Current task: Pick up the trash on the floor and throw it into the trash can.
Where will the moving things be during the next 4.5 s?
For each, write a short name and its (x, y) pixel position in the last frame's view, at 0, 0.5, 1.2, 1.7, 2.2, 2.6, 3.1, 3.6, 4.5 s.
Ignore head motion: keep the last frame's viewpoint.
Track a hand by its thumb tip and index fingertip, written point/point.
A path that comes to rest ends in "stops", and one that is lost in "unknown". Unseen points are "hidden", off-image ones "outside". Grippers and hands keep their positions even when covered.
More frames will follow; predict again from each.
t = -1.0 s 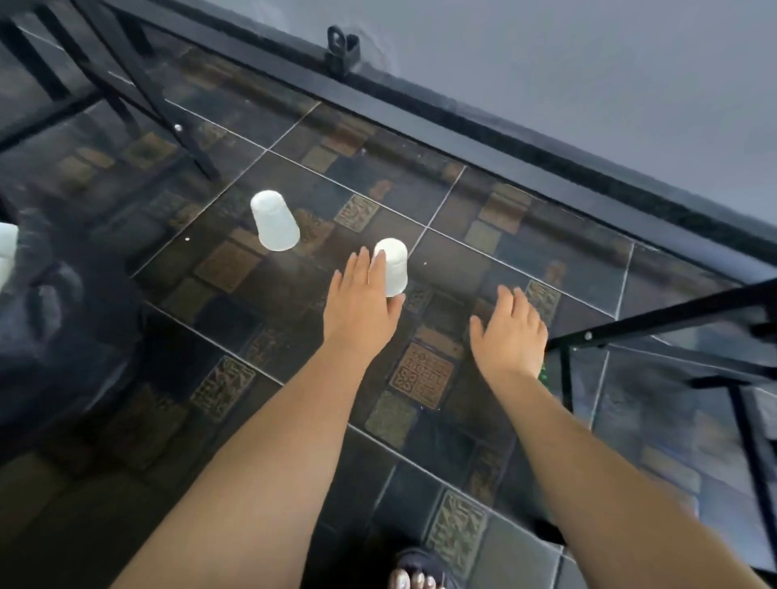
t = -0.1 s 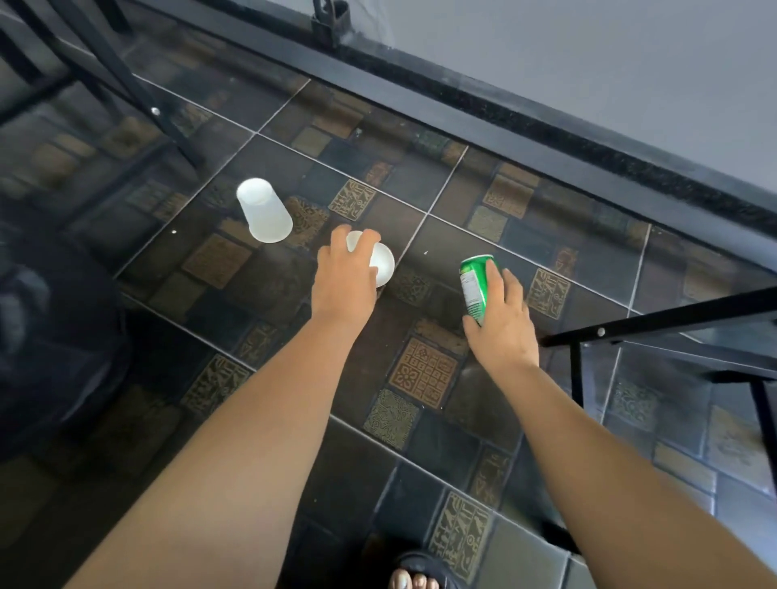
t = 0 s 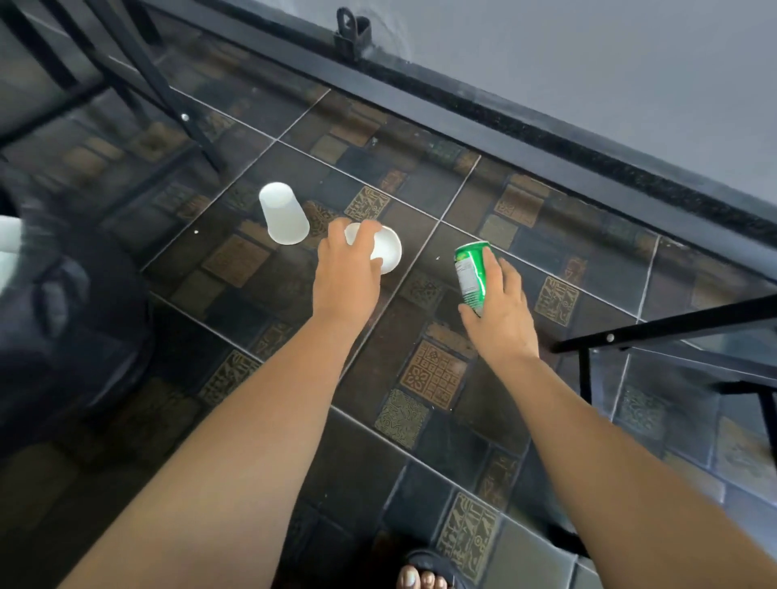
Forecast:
white paper cup: (376, 247) (139, 161) outside outside outside outside outside stops
white paper cup: (283, 214) (283, 214) (283, 214) (283, 214) (283, 214) (283, 214) (283, 214) (274, 211) (40, 142)
green soda can: (472, 276) (267, 177) outside outside outside (88, 205) (112, 208) stops
trash can with black liner: (63, 313) (63, 313) (63, 313) (63, 313) (87, 280) (153, 248) (112, 256) stops
left hand: (376, 260)/(374, 226) (161, 216)/(119, 162) outside outside outside outside outside outside outside
right hand: (464, 306)/(492, 252) (269, 222)/(310, 160) outside outside (67, 213)/(51, 157) (180, 167)/(171, 119) (257, 210)/(281, 187) (262, 216)/(267, 181) (55, 168)/(39, 96)

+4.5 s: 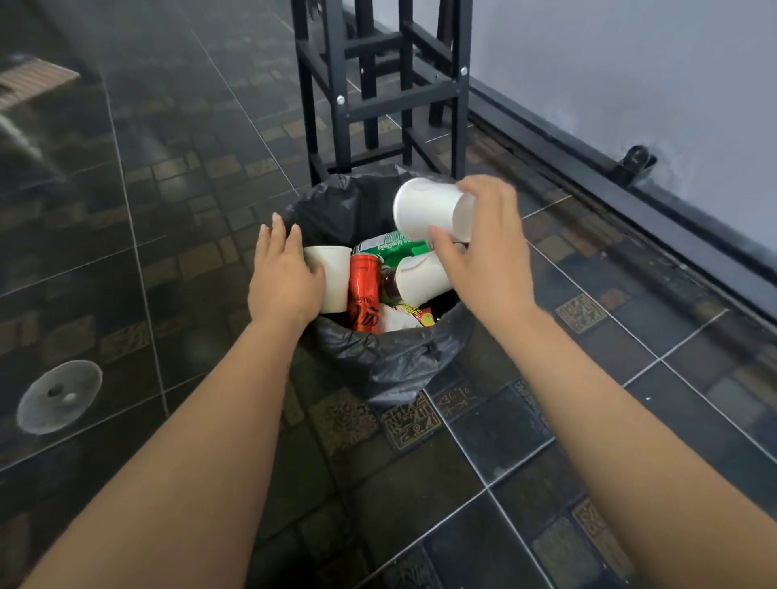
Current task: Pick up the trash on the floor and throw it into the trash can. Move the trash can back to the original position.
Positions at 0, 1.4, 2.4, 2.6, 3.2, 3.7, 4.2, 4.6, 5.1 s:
white paper cup: (433, 211) (383, 322) hidden hidden hidden hidden hidden hidden hidden
left hand: (312, 254)/(288, 219) (293, 245)/(289, 224) unknown
right hand: (440, 233)/(461, 187) (481, 248)/(484, 213) unknown

